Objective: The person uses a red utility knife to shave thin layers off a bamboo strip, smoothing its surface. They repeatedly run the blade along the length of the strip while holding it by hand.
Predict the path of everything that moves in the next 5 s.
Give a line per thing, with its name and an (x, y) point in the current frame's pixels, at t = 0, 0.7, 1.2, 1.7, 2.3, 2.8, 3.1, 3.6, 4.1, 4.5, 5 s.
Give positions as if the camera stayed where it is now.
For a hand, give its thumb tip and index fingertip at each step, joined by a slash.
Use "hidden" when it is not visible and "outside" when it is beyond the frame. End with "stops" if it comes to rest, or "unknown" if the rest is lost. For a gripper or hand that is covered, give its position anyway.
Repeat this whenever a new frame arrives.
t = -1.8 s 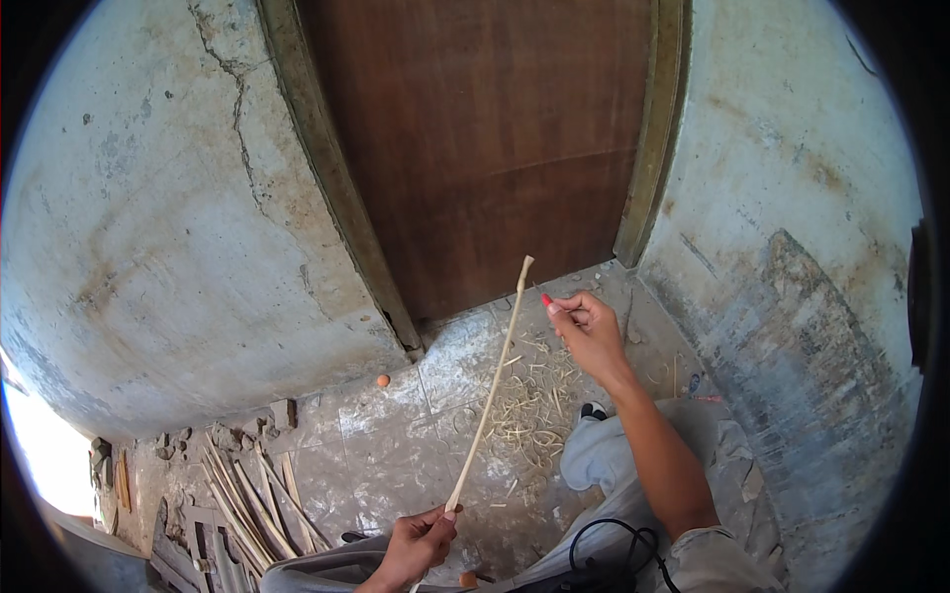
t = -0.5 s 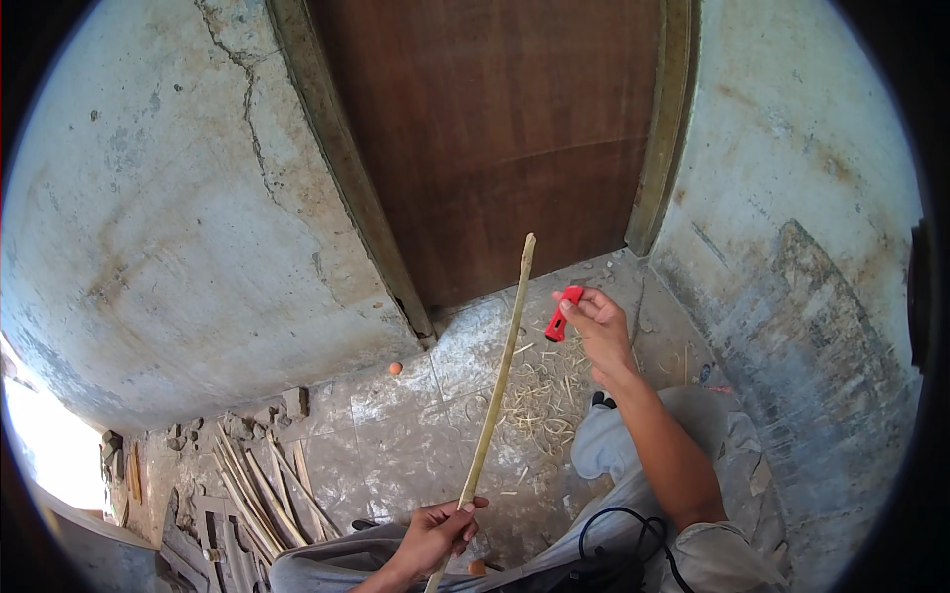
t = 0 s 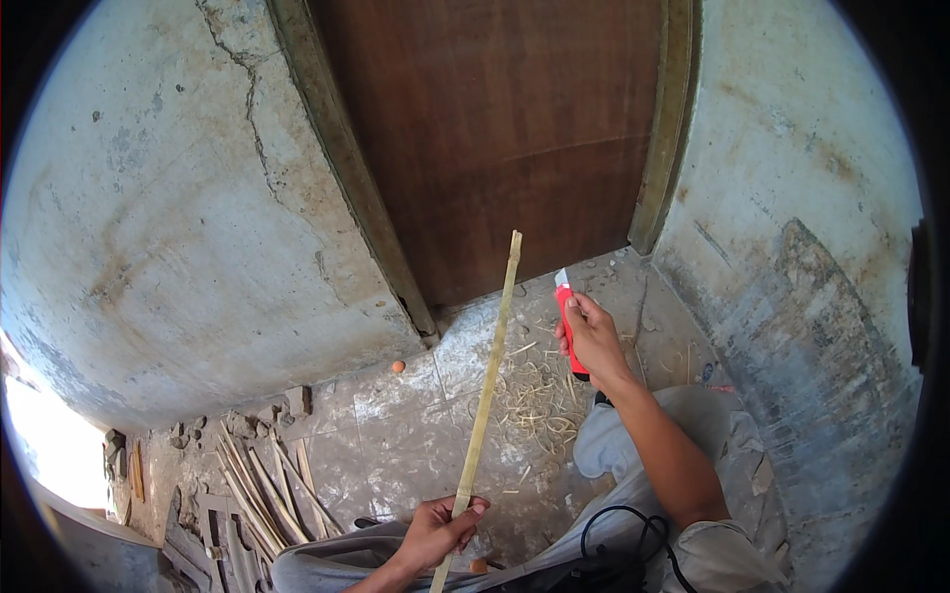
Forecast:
long thin bamboo strip: (484, 412) (455, 419) (459, 435) (458, 437) (458, 430) (460, 434) (475, 431) (476, 430) (486, 423) (516, 406) (526, 400)
red utility knife: (572, 326) (497, 414) (478, 456) (474, 468) (477, 469) (485, 448) (498, 417) (506, 400) (525, 370) (578, 320) (599, 303)
left hand: (482, 508)/(489, 507) (470, 491)/(470, 503) (480, 495)/(459, 510) (484, 501)/(452, 511) (488, 511)/(454, 508) (488, 506)/(458, 506) (492, 517)/(462, 516) (488, 516)/(460, 518) (478, 531)/(452, 532) (482, 548)/(453, 548) (470, 556)/(445, 551)
right hand: (566, 300)/(555, 302) (490, 427)/(491, 413) (480, 467)/(478, 448) (477, 479)/(474, 459) (477, 480)/(475, 461) (478, 456)/(480, 438) (489, 426)/(493, 410) (497, 405)/(503, 394) (516, 372)/(521, 361) (564, 317)/(566, 314) (590, 299)/(592, 298)

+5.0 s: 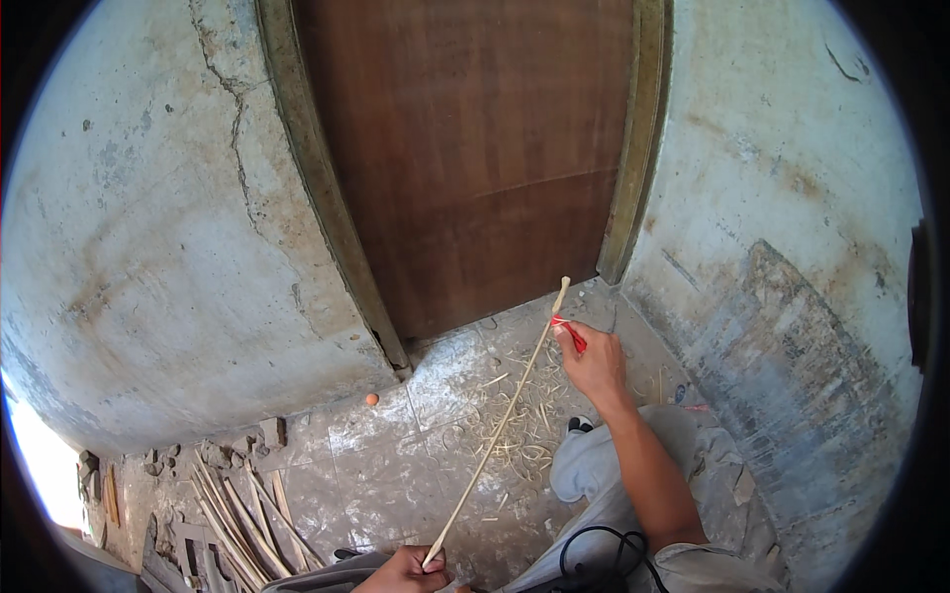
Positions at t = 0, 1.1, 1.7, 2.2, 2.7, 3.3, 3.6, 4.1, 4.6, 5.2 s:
long thin bamboo strip: (502, 427) (505, 427) (503, 429) (498, 434) (388, 464) (421, 450) (424, 449) (430, 456) (435, 461) (468, 458)
red utility knife: (570, 334) (583, 326) (580, 322) (567, 323) (517, 407) (449, 453) (452, 467) (454, 473) (458, 461) (529, 339)
left hand: (456, 578)/(431, 574) (442, 562)/(429, 567) (446, 566)/(431, 572) (449, 569)/(437, 576) (395, 585)/outside (435, 496)/(424, 504) (448, 499)/(423, 501) (456, 511)/(431, 516) (460, 520)/(434, 522) (467, 539)/(448, 544)
right hand: (561, 330)/(563, 329) (575, 325)/(579, 321) (573, 323)/(579, 316) (562, 327)/(569, 318) (510, 406)/(519, 404) (442, 462)/(444, 452) (445, 476)/(445, 462) (449, 483)/(452, 468) (454, 467)/(459, 454) (522, 351)/(526, 359)

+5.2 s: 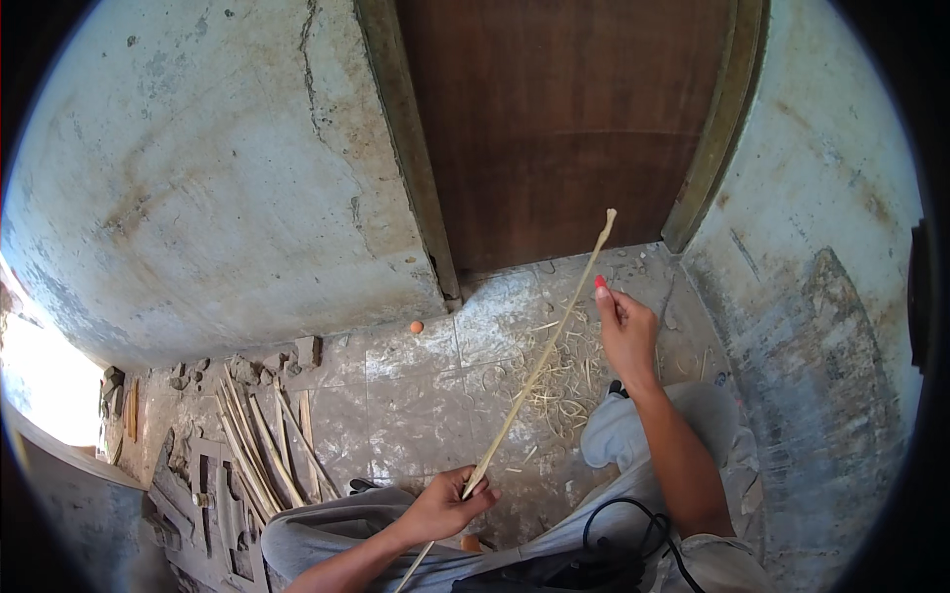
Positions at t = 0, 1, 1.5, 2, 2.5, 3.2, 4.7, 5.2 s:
long thin bamboo strip: (518, 405) (484, 399) (506, 409) (512, 402) (486, 404) (482, 398) (485, 394) (502, 406)
red utility knife: (601, 288) (503, 428) (551, 350) (609, 289) (522, 385) (504, 425) (504, 424) (543, 362)
left hand: (499, 492)/(478, 495) (475, 453)/(473, 475) (485, 472)/(481, 493) (484, 472)/(488, 487) (466, 448)/(485, 456) (455, 445)/(485, 458) (457, 446)/(481, 460) (465, 462)/(490, 478)
right hand: (594, 300)/(593, 309) (496, 434)/(501, 417) (543, 348)/(547, 353) (606, 292)/(605, 301) (515, 394)/(517, 385) (497, 436)/(501, 420) (498, 434)/(503, 419) (530, 368)/(537, 365)

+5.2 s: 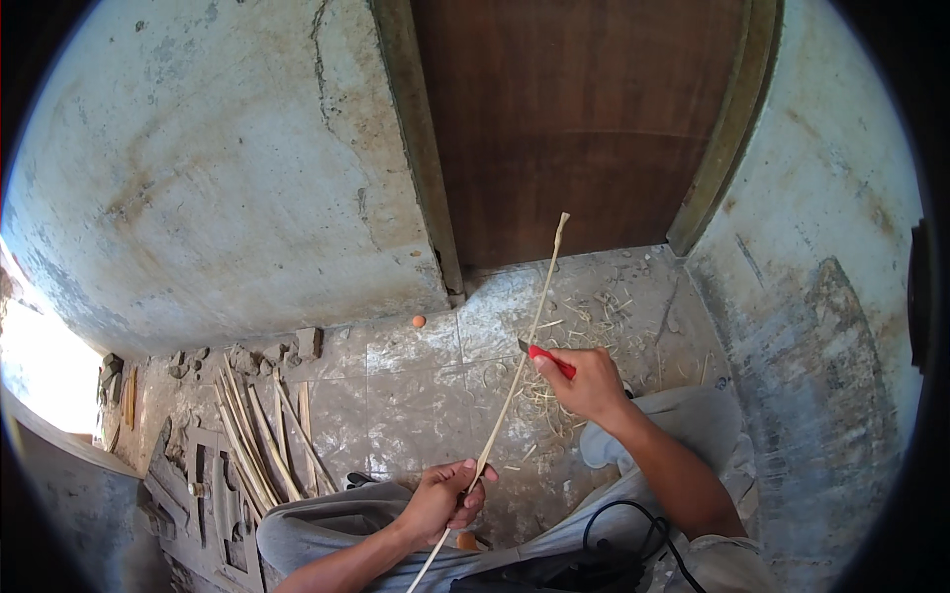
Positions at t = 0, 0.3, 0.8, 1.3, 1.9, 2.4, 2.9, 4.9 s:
long thin bamboo strip: (506, 403) (514, 403) (505, 415) (483, 379) (486, 384) (486, 387) (489, 393) (524, 374)
red utility knife: (549, 360) (567, 330) (572, 320) (501, 418) (503, 424) (500, 425) (505, 409) (561, 340)
left hand: (468, 459)/(492, 476) (465, 468)/(488, 487) (428, 529)/(447, 545) (451, 425)/(477, 438) (458, 429)/(481, 449) (459, 434)/(483, 455) (463, 441)/(487, 464) (476, 503)/(477, 490)
right hand: (536, 365)/(543, 363) (558, 331)/(565, 340) (570, 325)/(575, 338) (494, 427)/(496, 414) (498, 433)/(504, 420) (497, 433)/(504, 416) (504, 414)/(513, 400) (553, 341)/(559, 339)

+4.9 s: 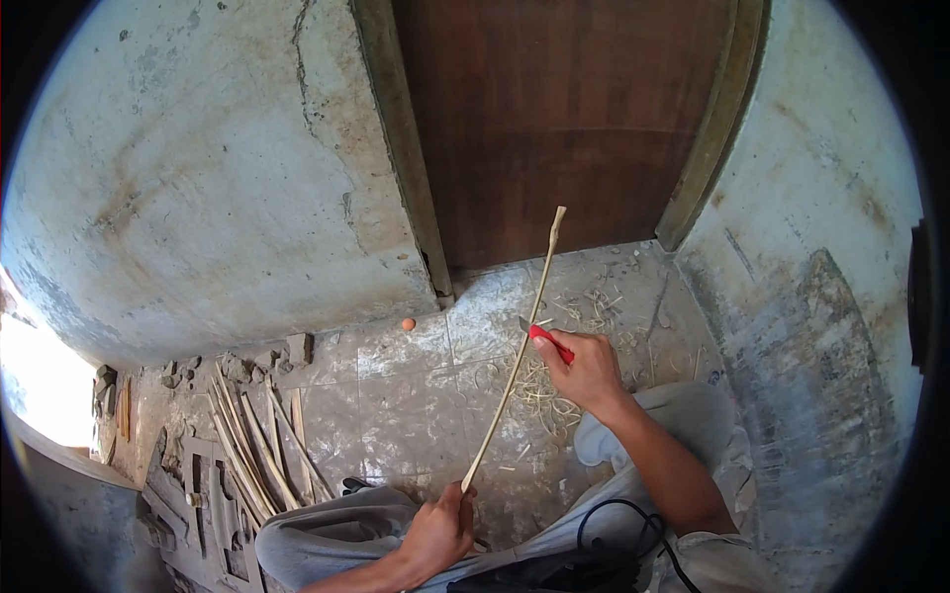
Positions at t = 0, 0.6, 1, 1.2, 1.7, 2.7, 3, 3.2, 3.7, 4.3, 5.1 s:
long thin bamboo strip: (512, 377) (498, 402) (493, 419) (496, 429) (471, 378) (474, 410) (462, 406) (463, 406) (467, 406) (469, 406) (500, 388)
red utility knife: (548, 341) (548, 340) (557, 333) (582, 309) (556, 336) (493, 426) (490, 432) (489, 432) (488, 433) (489, 427) (533, 364)
left hand: (469, 507)/(470, 494) (431, 567)/(428, 546) (416, 583)/(412, 557) (407, 583)/(405, 559) (440, 504)/(445, 496) (465, 457)/(466, 449) (456, 453)/(455, 448) (456, 454)/(452, 448) (460, 454)/(453, 456) (461, 455)/(454, 459) (466, 478)/(462, 472)
right hand: (539, 342)/(546, 340) (539, 340)/(545, 340) (547, 332)/(556, 330) (572, 306)/(579, 310) (545, 338)/(552, 339) (485, 434)/(489, 427) (483, 440)/(491, 436) (483, 439)/(490, 436) (481, 440)/(488, 430) (484, 437)/(494, 426) (524, 367)/(530, 367)

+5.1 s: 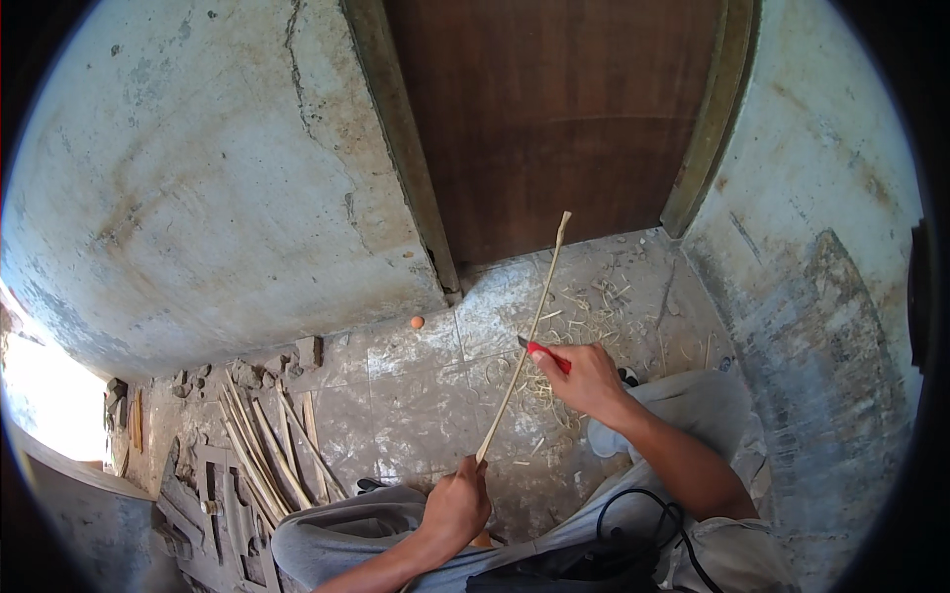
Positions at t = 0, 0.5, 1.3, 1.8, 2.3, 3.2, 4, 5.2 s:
long thin bamboo strip: (514, 381) (494, 391) (511, 386) (523, 382) (486, 397) (495, 402) (529, 372) (446, 374)
red utility knife: (546, 356) (509, 417) (549, 355) (574, 324) (510, 432) (523, 388) (578, 314) (530, 365)
left hand: (482, 474)/(477, 467) (475, 462)/(467, 462) (480, 478)/(472, 473) (479, 483)/(475, 475) (475, 460)/(475, 456) (478, 474)/(469, 465) (467, 503)/(459, 481) (415, 418)/(409, 408)
right hand: (537, 359)/(543, 359) (503, 426)/(512, 416) (539, 361)/(546, 360) (564, 326)/(571, 331) (504, 439)/(507, 427) (515, 395)/(527, 390) (570, 309)/(578, 319) (525, 374)/(529, 361)

